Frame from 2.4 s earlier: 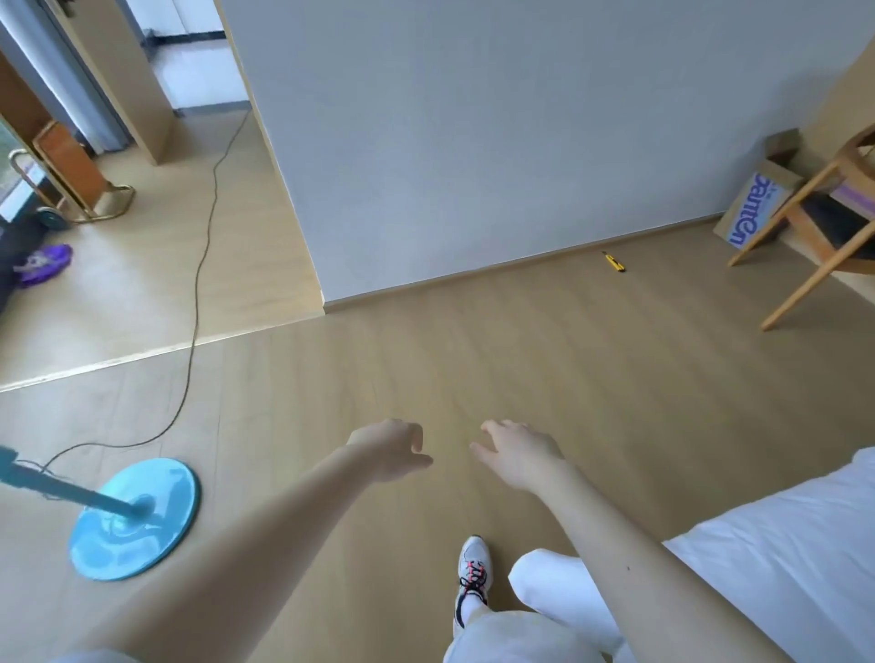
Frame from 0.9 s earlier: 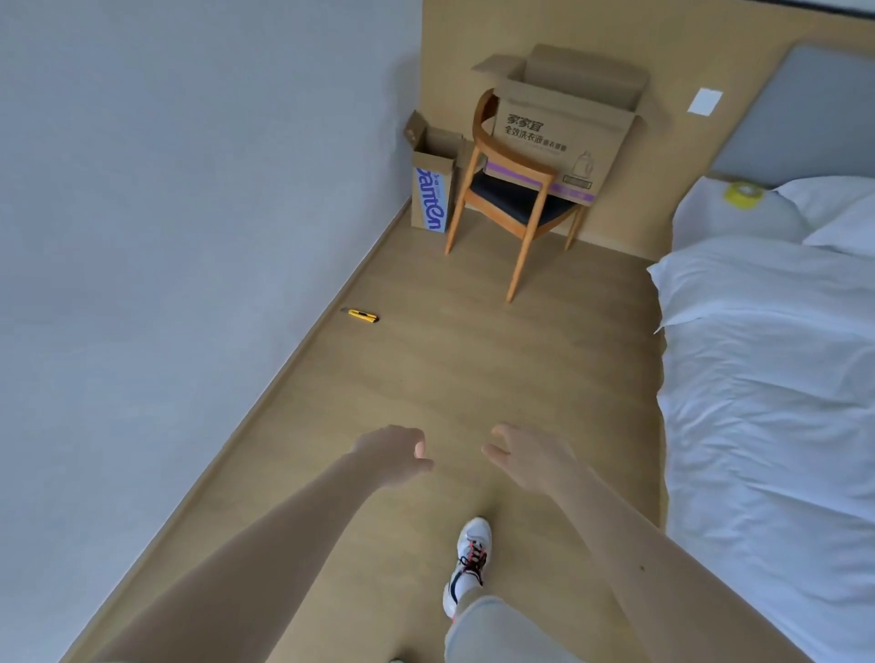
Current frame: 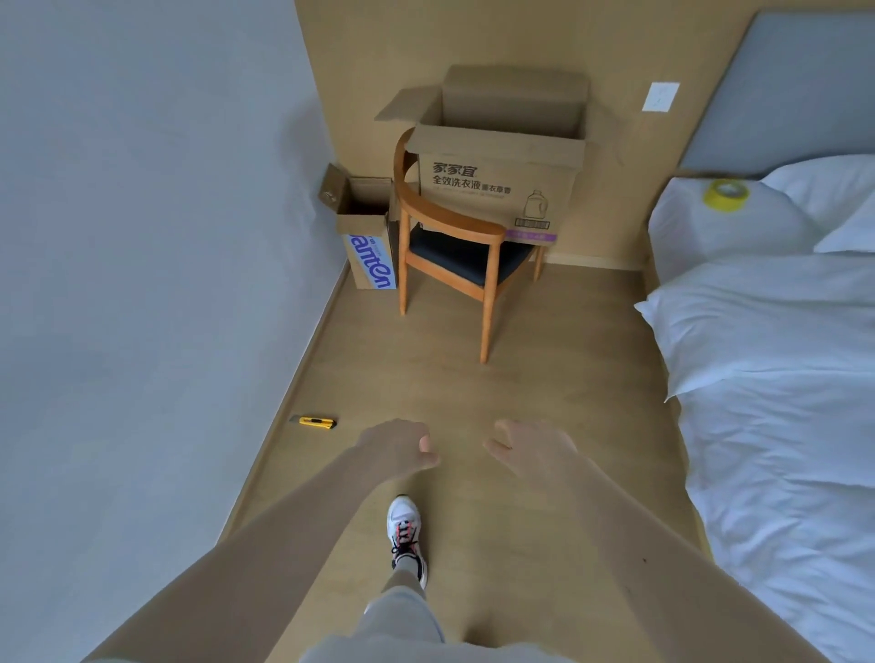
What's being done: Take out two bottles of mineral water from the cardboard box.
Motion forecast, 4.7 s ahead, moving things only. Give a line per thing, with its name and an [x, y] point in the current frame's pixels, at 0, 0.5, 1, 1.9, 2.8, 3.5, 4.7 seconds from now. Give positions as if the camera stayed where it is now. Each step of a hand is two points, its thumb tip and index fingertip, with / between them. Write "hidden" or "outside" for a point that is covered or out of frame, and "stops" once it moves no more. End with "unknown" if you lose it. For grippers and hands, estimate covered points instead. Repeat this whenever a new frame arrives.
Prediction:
clear water bottle with blue label and cap: hidden hidden hidden hidden [485, 139] [483, 144] [498, 120]
left hand: [435, 454]/[423, 450] [429, 287]/[422, 289] [456, 229]/[451, 227] [496, 100]/[490, 100] [485, 129]/[478, 133] [460, 151]/[450, 146] [468, 143]/[460, 136]
right hand: [485, 437]/[499, 425] [471, 285]/[485, 291] [485, 222]/[495, 224] [512, 102]/[520, 95] [510, 129]/[521, 131] [479, 152]/[484, 147] [497, 141]/[500, 128]

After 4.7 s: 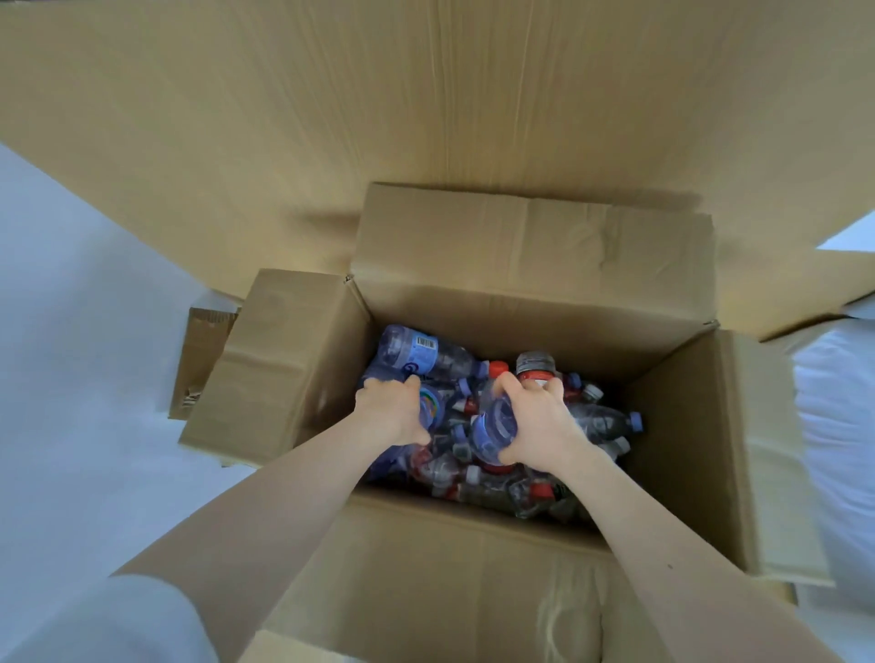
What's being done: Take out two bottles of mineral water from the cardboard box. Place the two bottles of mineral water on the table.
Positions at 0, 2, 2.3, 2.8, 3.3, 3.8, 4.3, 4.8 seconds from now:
clear water bottle with blue label and cap: [417, 414] outside hidden hidden hidden hidden hidden hidden
left hand: [424, 436]/[408, 376] outside unknown
right hand: [493, 458]/[497, 395] outside unknown

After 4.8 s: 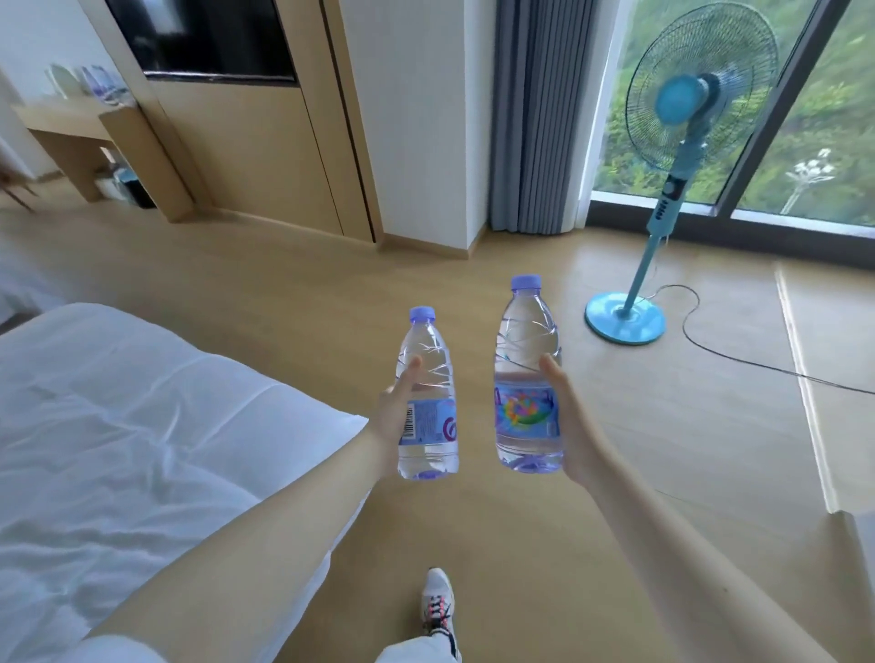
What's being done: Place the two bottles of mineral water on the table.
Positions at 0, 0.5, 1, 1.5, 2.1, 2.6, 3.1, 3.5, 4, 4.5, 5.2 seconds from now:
clear water bottle with blue label and cap: [427, 396] [424, 274] [364, 244] [337, 196] [295, 173] [220, 148] [168, 140] [126, 139] [94, 137] [50, 128] [45, 118]
clear water bottle with blue label and cap: [528, 379] [489, 241] [413, 197] [379, 159] [336, 154] [256, 130] [203, 133] [158, 125] [123, 120] [81, 114] [68, 107]
left hand: [424, 358]/[442, 387] [425, 241]/[437, 276] [357, 222]/[371, 241] [329, 178]/[340, 194] [287, 158]/[299, 171] [209, 133]/[223, 144] [160, 127]/[173, 137] [117, 126]/[132, 139] [84, 122]/[102, 139] [41, 116]/[58, 127] [37, 107]/[52, 118]
right hand: [520, 363]/[504, 379] [485, 228]/[482, 234] [407, 187]/[406, 199] [376, 145]/[372, 163] [331, 142]/[330, 153] [250, 118]/[252, 132] [197, 120]/[199, 141] [151, 113]/[152, 132] [114, 110]/[118, 126] [69, 100]/[83, 123] [57, 95]/[68, 114]

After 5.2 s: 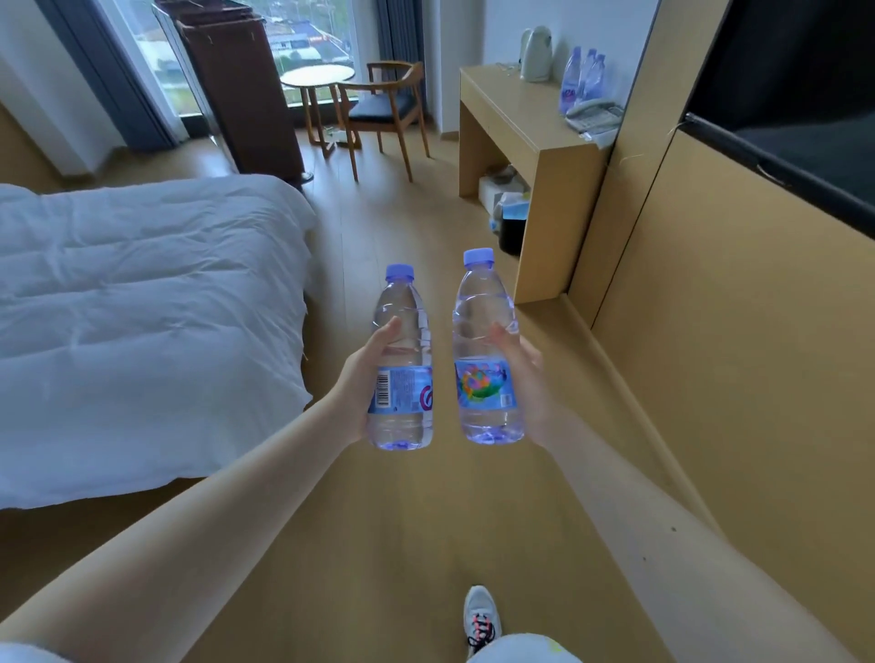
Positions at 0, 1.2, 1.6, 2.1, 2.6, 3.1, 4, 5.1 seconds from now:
clear water bottle with blue label and cap: [402, 361] [365, 155] [368, 133] [390, 98] [396, 86] [386, 68] [441, 40] [529, 32]
clear water bottle with blue label and cap: [487, 350] [415, 150] [415, 130] [427, 91] [430, 79] [413, 59] [464, 34] [533, 33]
left hand: [404, 325]/[424, 351] [366, 134]/[381, 155] [368, 115]/[380, 134] [390, 82]/[397, 98] [395, 73]/[403, 87] [386, 53]/[396, 73] [442, 27]/[447, 44] [529, 28]/[534, 36]
right hand: [480, 325]/[472, 344] [411, 131]/[416, 162] [412, 114]/[415, 140] [425, 80]/[425, 101] [428, 69]/[429, 89] [412, 49]/[413, 65] [464, 26]/[464, 41] [529, 33]/[538, 36]

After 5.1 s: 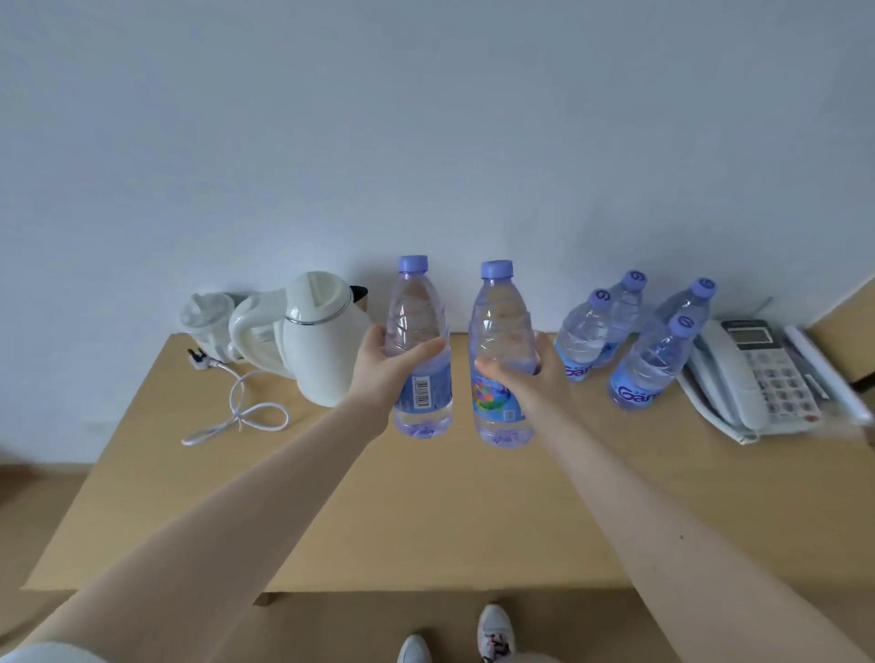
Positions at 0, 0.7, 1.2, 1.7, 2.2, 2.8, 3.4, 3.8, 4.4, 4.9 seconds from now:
clear water bottle with blue label and cap: [420, 351] [449, 316] [469, 316] [468, 318] [468, 318] [468, 318] hidden hidden hidden hidden
clear water bottle with blue label and cap: [502, 357] [509, 321] [514, 325] [512, 326] [512, 326] [512, 326] hidden hidden hidden hidden
left hand: [441, 347]/[414, 337] [467, 328]/[440, 312] [481, 334]/[461, 309] [470, 346]/[438, 318] [493, 383]/[483, 364] [792, 640]/[768, 591] outside outside outside unknown
right hand: [474, 364]/[497, 345] [486, 335]/[511, 313] [495, 343]/[515, 322] [494, 350]/[520, 327] [547, 396]/[567, 375] outside unknown

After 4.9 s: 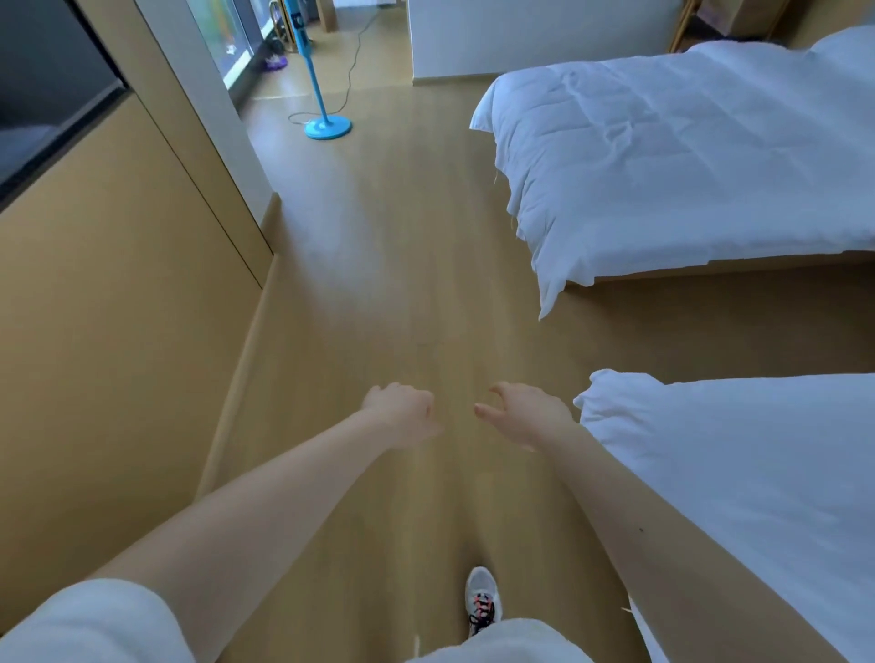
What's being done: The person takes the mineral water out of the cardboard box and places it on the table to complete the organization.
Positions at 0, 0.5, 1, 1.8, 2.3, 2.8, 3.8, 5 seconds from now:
left hand: [438, 418]/[427, 409] [467, 340]/[457, 336] [444, 228]/[436, 231] [433, 140]/[425, 144] [446, 117]/[438, 123] [425, 82]/[419, 87] [435, 48]/[431, 53] [405, 19]/[402, 24]
right hand: [474, 401]/[492, 384] [497, 327]/[509, 318] [470, 221]/[484, 223] [446, 131]/[454, 135] [455, 112]/[461, 119] [437, 78]/[446, 85] [446, 41]/[453, 49] [416, 14]/[422, 21]

